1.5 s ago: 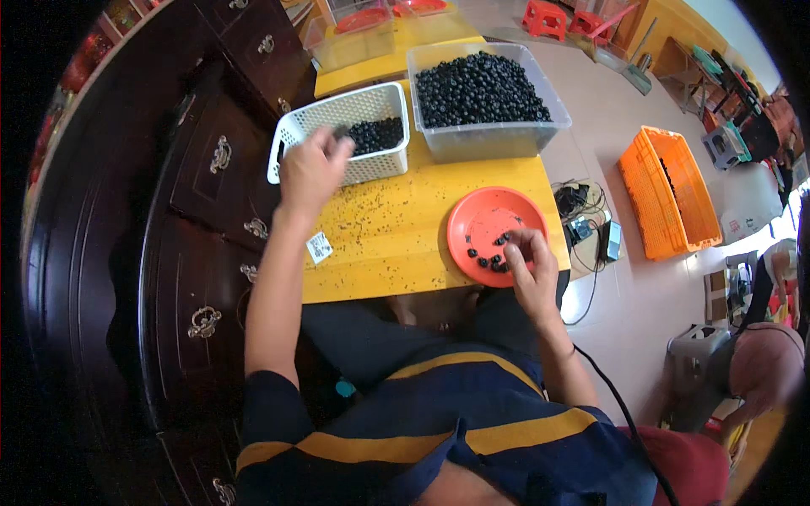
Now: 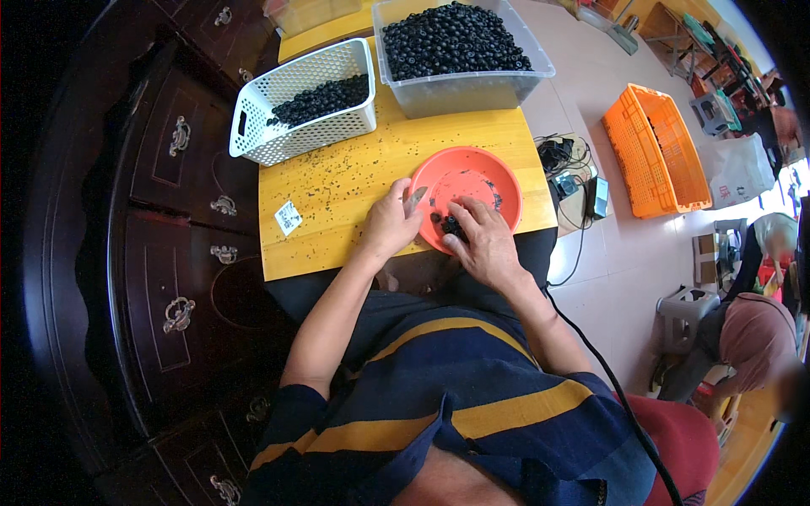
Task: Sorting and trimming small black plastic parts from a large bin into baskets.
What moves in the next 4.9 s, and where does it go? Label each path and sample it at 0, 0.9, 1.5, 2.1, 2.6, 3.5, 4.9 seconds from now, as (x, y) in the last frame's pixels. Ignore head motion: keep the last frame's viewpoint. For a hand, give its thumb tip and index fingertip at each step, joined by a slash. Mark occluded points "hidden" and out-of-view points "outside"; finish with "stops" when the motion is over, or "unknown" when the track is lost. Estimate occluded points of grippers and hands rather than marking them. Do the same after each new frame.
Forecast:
small knife with blue handle: (413, 200) (400, 206) (399, 208) (399, 207) (374, 212) (348, 214) (362, 214)
round red plastic bowl: (464, 199) (452, 209) (450, 209) (451, 209) (433, 212) (405, 209) (424, 202)
left hand: (417, 209)/(408, 184) (404, 218)/(396, 192) (399, 219)/(394, 195) (400, 217)/(395, 191) (378, 222)/(382, 198) (357, 226)/(359, 202) (380, 225)/(363, 198)
right hand: (449, 237)/(454, 206) (444, 247)/(447, 217) (435, 258)/(438, 238) (436, 248)/(452, 233) (409, 247)/(421, 232) (382, 233)/(396, 223) (437, 200)/(414, 199)

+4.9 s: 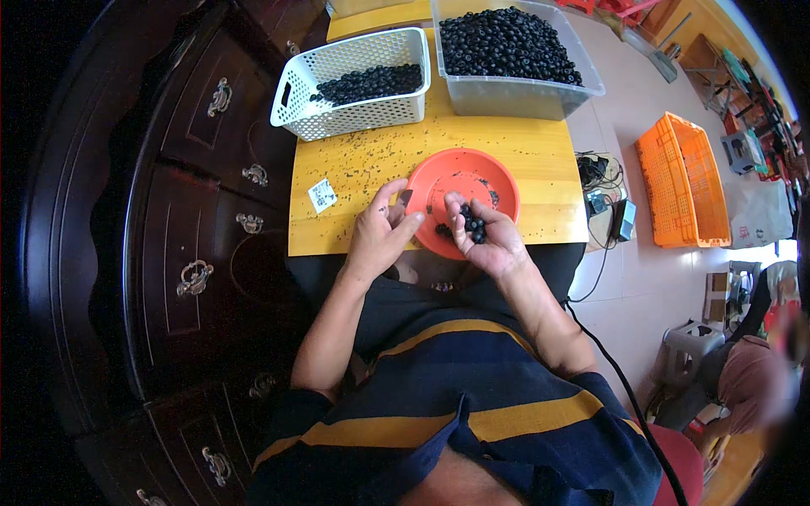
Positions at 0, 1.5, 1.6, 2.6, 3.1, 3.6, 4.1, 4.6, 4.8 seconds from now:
small knife with blue handle: (400, 202) (405, 254) (403, 255) (398, 257) (404, 251) (406, 248) (408, 245) (409, 253) (432, 238)
handful of small black plastic parts: (472, 224) (459, 258) (457, 257) hidden hidden hidden hidden hidden hidden
small black plastic part: hidden hidden hidden (428, 235) (436, 229) (438, 226) (438, 226) (435, 231) (462, 228)
left hand: (417, 216)/(403, 187) (439, 243)/(442, 232) (437, 242)/(438, 233) (429, 240)/(427, 231) (433, 233)/(428, 232) (437, 233)/(425, 235) (439, 231)/(424, 236) (439, 237)/(424, 246) (464, 241)/(442, 229)
right hand: (476, 199)/(454, 195) (450, 226)/(430, 240) (447, 225)/(432, 242) (442, 226)/(425, 242) (448, 221)/(438, 240) (451, 217)/(442, 237) (452, 217)/(443, 238) (445, 223)/(440, 242) (476, 212)/(473, 232)

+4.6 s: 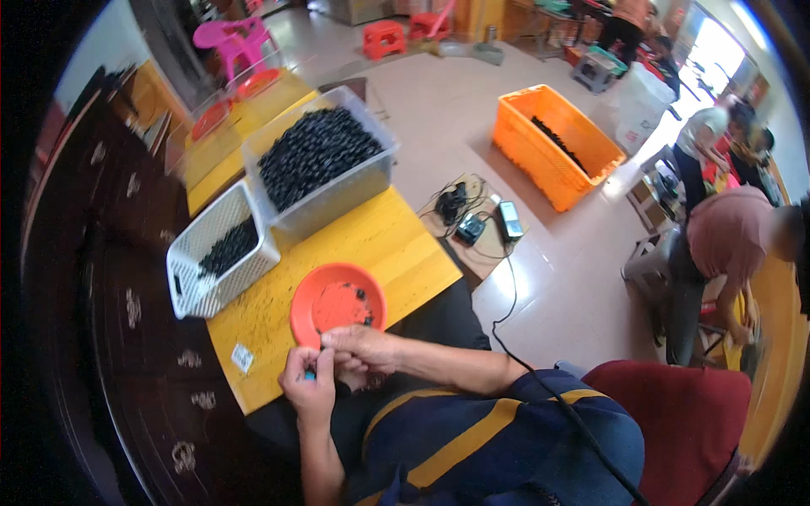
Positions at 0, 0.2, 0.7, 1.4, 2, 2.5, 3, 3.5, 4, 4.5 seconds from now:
small knife with blue handle: (310, 371) (319, 352) (325, 348) (331, 349) (324, 342) (329, 341) (273, 291) (331, 328) (338, 333) (317, 341)
small black plastic part: (321, 344) (339, 332) (344, 343) (340, 343) (337, 341) (342, 333) (276, 287) hidden hidden hidden
left hand: (326, 348)/(319, 360) (343, 342)/(323, 341) (355, 351)/(323, 348) (351, 346)/(326, 350) (350, 342)/(319, 344) (354, 341)/(328, 342) (286, 294)/(271, 288) (342, 331)/(334, 319) (349, 334)/(340, 324) (330, 329)/(323, 326)
right hand: (325, 335)/(333, 349) (341, 315)/(350, 330) (341, 322)/(342, 340) (333, 325)/(342, 340) (335, 328)/(341, 338) (338, 318)/(338, 332) (347, 300)/(333, 320) (354, 285)/(324, 295) (346, 297)/(322, 304) (335, 312)/(321, 323)

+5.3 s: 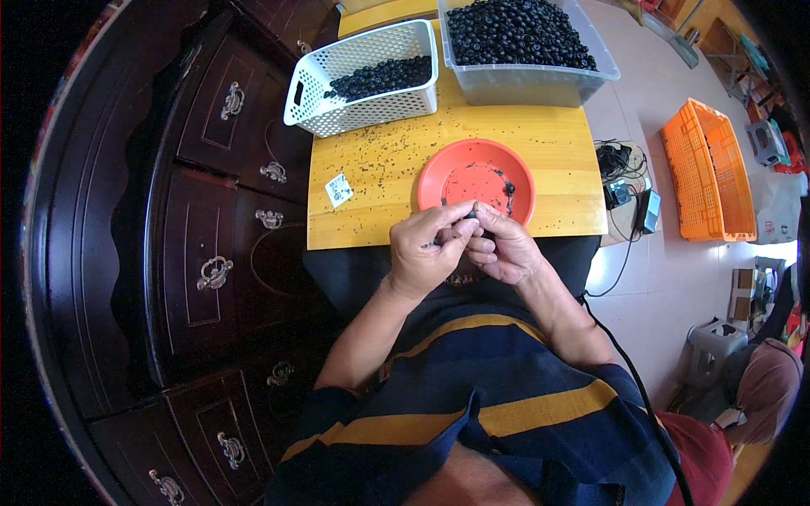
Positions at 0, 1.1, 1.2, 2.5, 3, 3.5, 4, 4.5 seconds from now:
small knife with blue handle: (445, 235) (454, 232) (454, 232) (451, 220) (443, 184) (472, 224) (472, 207) (457, 219)
small black plastic part: (472, 216) (467, 233) (467, 233) (462, 217) hidden hidden hidden hidden
left hand: (470, 221)/(472, 204) (479, 245)/(447, 229) (479, 245)/(447, 229) (460, 220)/(451, 210) (454, 191)/(444, 174) (476, 228)/(471, 216) (475, 219)/(468, 202) (469, 218)/(468, 203)
right hand: (483, 203)/(473, 215) (472, 217)/(474, 229) (472, 216)/(473, 227) (472, 206)/(464, 219) (490, 188)/(458, 191) (482, 197)/(453, 198) (484, 192)/(457, 193) (482, 197)/(479, 210)

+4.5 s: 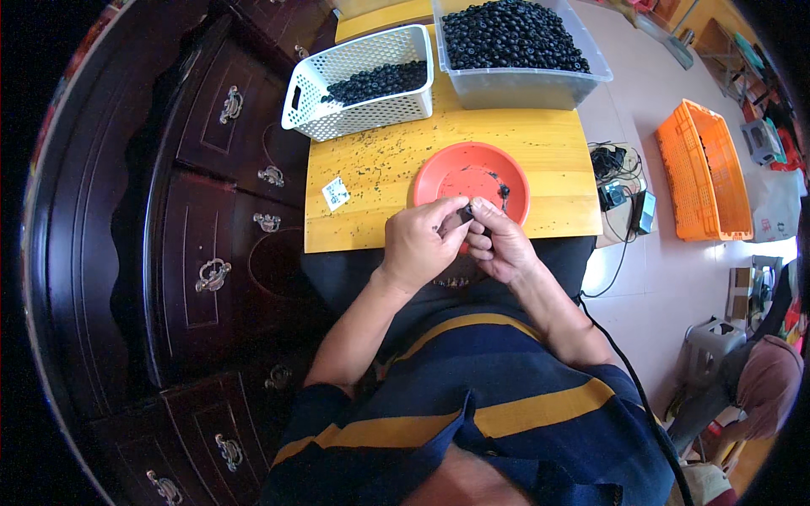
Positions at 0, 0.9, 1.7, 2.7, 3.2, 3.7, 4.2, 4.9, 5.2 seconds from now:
small knife with blue handle: (453, 220) (452, 216) (453, 214) (359, 102) (453, 225) (456, 224) (435, 227) (436, 233) (436, 240)
small black plastic part: hidden hidden hidden hidden hidden (464, 223) (454, 222) (456, 231) (455, 239)
left hand: (464, 219)/(463, 205) (477, 224)/(447, 215) (474, 221)/(445, 216) (390, 116)/(366, 103) (458, 237)/(460, 214) (461, 238)/(458, 219) (453, 228)/(447, 220) (448, 238)/(436, 233) (464, 253)/(436, 237)
right hand: (477, 199)/(474, 212) (476, 204)/(457, 218) (473, 206)/(472, 219) (476, 201)/(448, 206) (484, 192)/(443, 198) (478, 202)/(447, 205) (467, 210)/(449, 225) (466, 213)/(460, 232) (464, 220)/(452, 228)

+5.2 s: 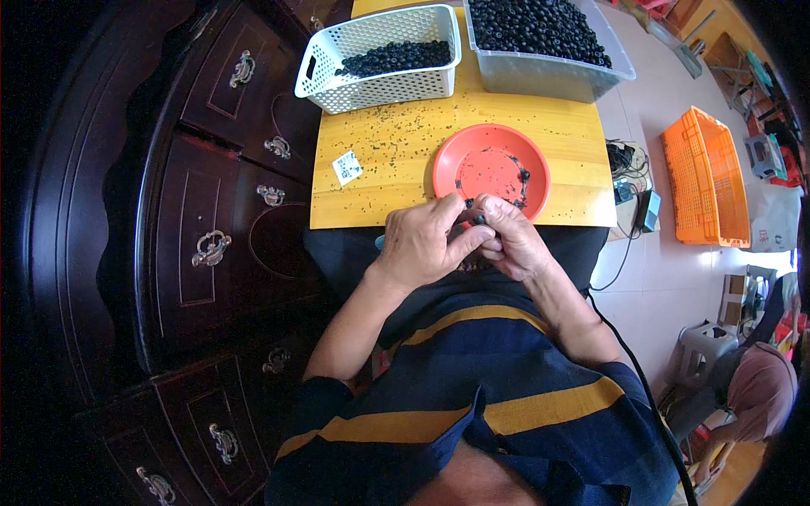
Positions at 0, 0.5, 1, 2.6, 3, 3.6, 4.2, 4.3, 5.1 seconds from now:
small knife with blue handle: (461, 219) (462, 218) (461, 215) (457, 209) (461, 210) (465, 208) (454, 202) (451, 193) hidden
small black plastic part: (478, 219) (475, 219) (473, 216) (472, 213) (471, 211) (474, 207) (469, 202) (466, 195) hidden
left hand: (490, 233)/(460, 215) (487, 232)/(457, 216) (486, 230)/(456, 212) (484, 225)/(449, 213) (484, 222)/(452, 212) (482, 219)/(457, 212) (469, 211)/(464, 193) (460, 202)/(455, 185) (490, 228)/(486, 208)
right hand: (490, 200)/(475, 208) (485, 202)/(478, 216) (481, 198)/(480, 212) (478, 197)/(475, 214) (478, 196)/(472, 211) (480, 193)/(478, 207) (482, 188)/(469, 204) (481, 189)/(466, 203) (494, 178)/(462, 179)

